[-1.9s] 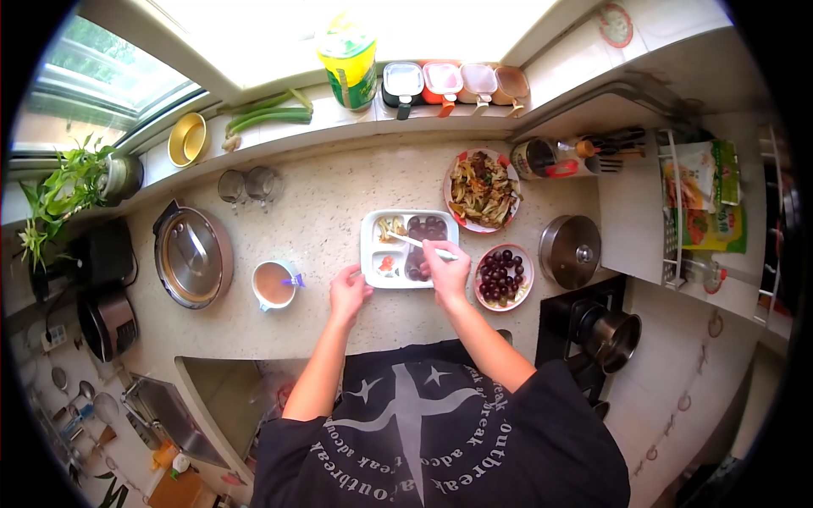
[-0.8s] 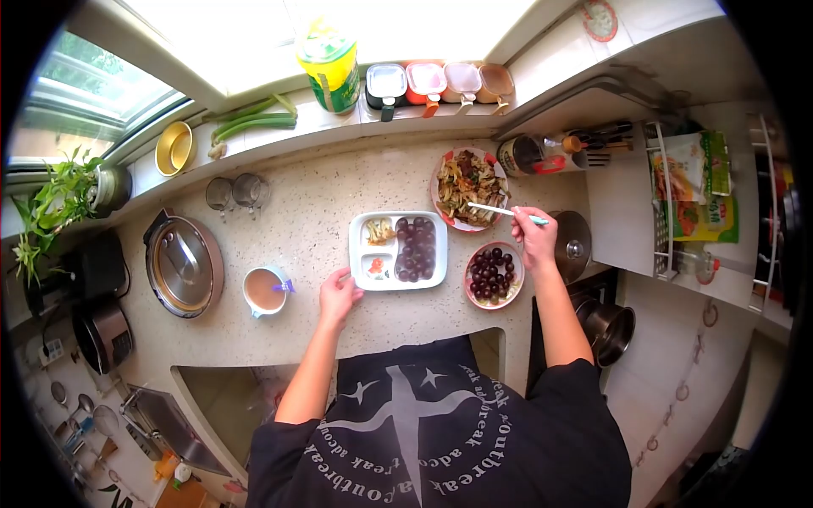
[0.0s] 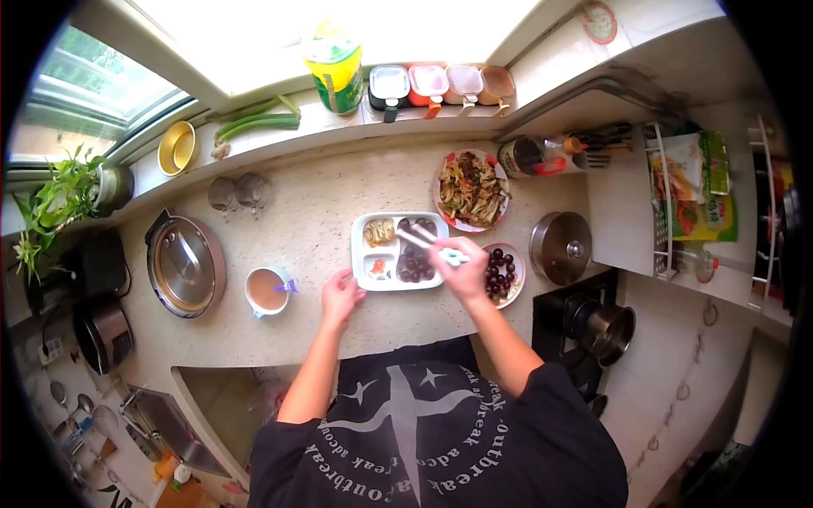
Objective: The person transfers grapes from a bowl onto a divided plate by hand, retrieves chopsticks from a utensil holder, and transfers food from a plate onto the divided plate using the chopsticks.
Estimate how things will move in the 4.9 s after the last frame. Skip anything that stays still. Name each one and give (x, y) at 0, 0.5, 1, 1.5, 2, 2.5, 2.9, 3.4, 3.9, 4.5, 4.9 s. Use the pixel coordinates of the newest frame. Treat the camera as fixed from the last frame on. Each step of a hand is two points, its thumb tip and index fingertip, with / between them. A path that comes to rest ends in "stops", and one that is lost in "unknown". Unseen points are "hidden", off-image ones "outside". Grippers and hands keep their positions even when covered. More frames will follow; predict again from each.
white training chopsticks with mint-green top: (428, 243) (504, 235) (518, 220) (512, 219) (494, 227) (505, 227) (493, 232) (397, 280) (499, 222) (493, 208) (513, 209)
right hand: (433, 249)/(439, 243) (508, 238)/(514, 238) (523, 220)/(523, 221) (515, 224)/(520, 222) (494, 226)/(498, 227) (509, 226)/(508, 228) (498, 235)/(497, 234) (398, 282)/(403, 277) (503, 227)/(509, 220) (490, 213)/(494, 206) (518, 207)/(518, 207)

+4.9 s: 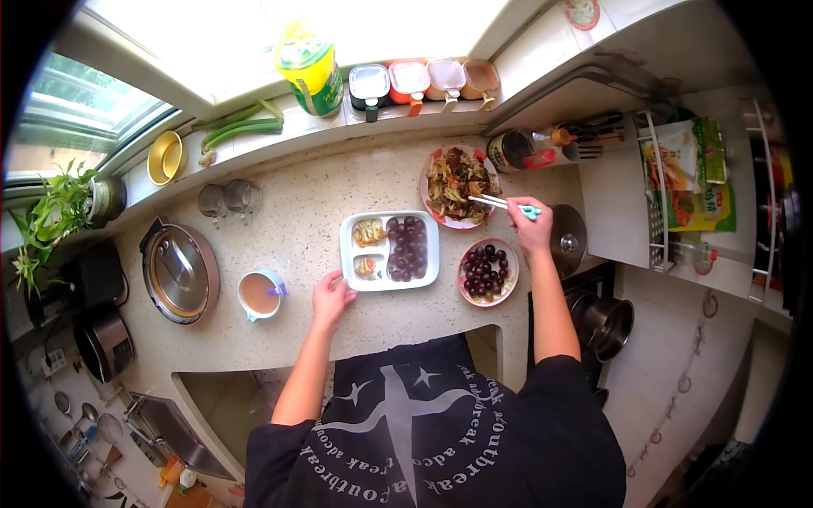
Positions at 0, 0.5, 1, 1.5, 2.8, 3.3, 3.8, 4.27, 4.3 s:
white training chopsticks with mint-green top: (502, 204) (417, 264) (454, 245) (471, 209) (392, 273) (426, 250) (469, 223) (499, 221) (501, 220)
right hand: (507, 203)/(507, 203) (423, 263)/(423, 262) (461, 251)/(465, 241) (470, 210)/(475, 208) (392, 278)/(396, 272) (430, 257)/(434, 251) (469, 224)/(474, 222) (505, 219)/(504, 221) (508, 218)/(506, 220)

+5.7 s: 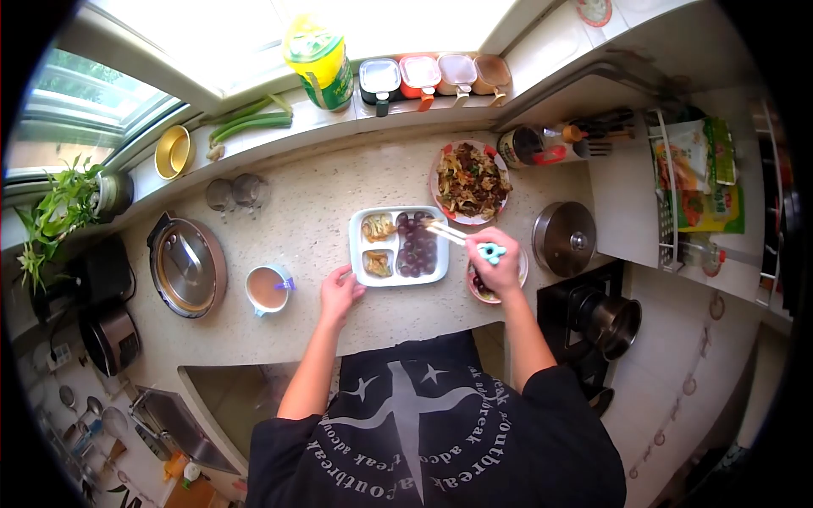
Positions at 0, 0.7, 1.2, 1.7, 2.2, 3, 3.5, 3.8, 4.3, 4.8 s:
white training chopsticks with mint-green top: (461, 239) (406, 244) (486, 217) (495, 217) (498, 221) (401, 248) (482, 204) (477, 195) (500, 199) (476, 189)
right hand: (468, 243)/(470, 240) (407, 249)/(410, 245) (486, 223)/(490, 218) (494, 223)/(498, 221) (498, 225)/(502, 223) (399, 255)/(403, 249) (484, 208)/(489, 204) (473, 196)/(478, 193) (501, 199)/(504, 197) (473, 192)/(478, 189)

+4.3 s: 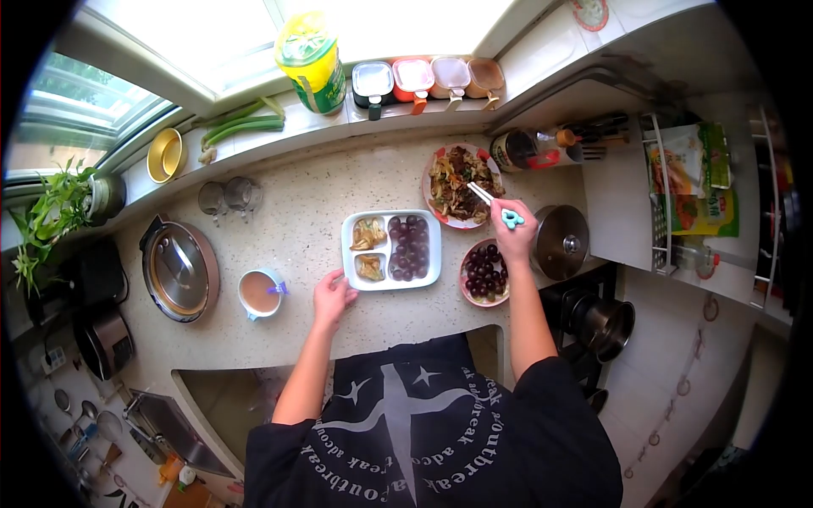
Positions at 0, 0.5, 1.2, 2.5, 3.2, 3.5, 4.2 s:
white training chopsticks with mint-green top: (493, 203) (468, 194) (510, 212) (392, 240) (387, 250) (371, 252) (379, 250)
right hand: (494, 203)/(496, 202) (466, 197)/(471, 193) (520, 209)/(519, 212) (394, 245)/(397, 239) (388, 257)/(390, 250) (372, 260)/(374, 255) (380, 258)/(383, 253)

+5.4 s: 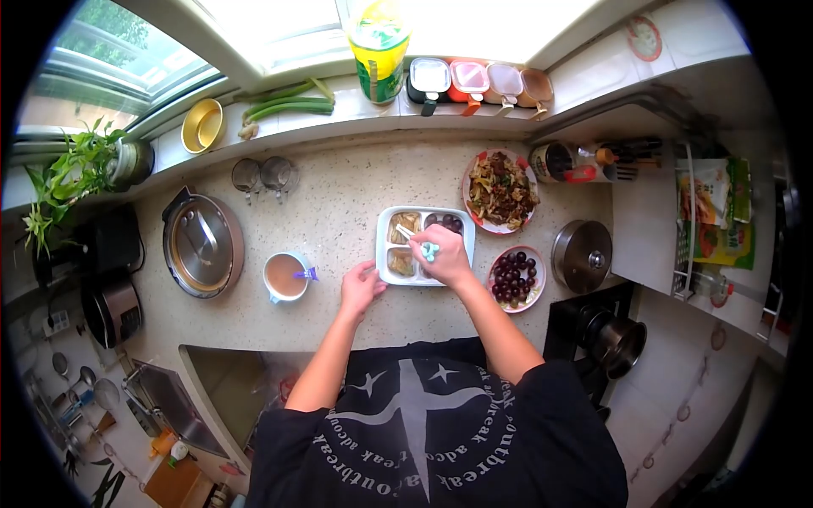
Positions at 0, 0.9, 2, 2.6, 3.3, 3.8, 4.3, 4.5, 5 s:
white training chopsticks with mint-green top: (415, 240) (531, 228) (523, 219) (492, 207) (517, 229) (516, 226) (542, 224) (531, 220) (543, 231)
right hand: (414, 243)/(416, 240) (535, 231)/(539, 228) (523, 222)/(527, 219) (491, 206)/(497, 204) (519, 230)/(524, 228) (518, 222)/(519, 224) (544, 224)/(546, 221) (533, 221)/(537, 219) (554, 230)/(552, 230)

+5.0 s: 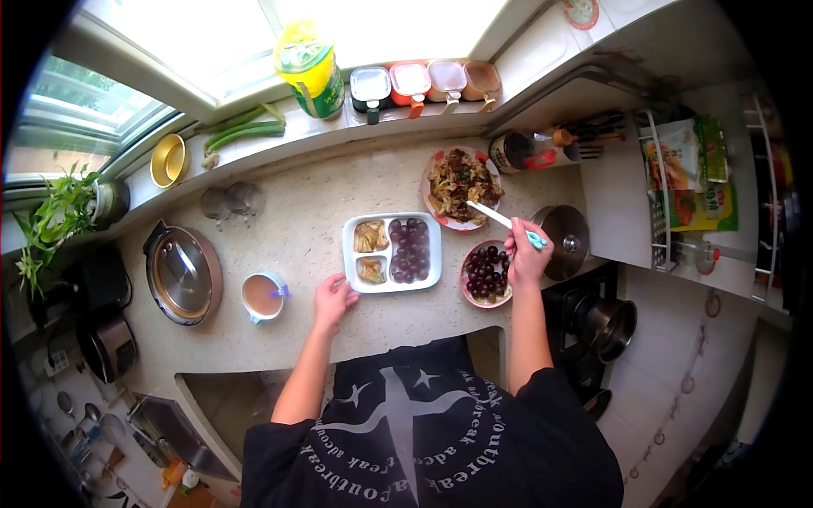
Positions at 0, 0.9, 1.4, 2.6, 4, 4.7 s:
white training chopsticks with mint-green top: (504, 222) (395, 276) (389, 289) (413, 279) (401, 256) (467, 214)
right hand: (515, 219)/(514, 220) (398, 280)/(400, 276) (391, 292)/(393, 288) (414, 285)/(416, 280) (400, 263)/(403, 257) (471, 215)/(473, 214)

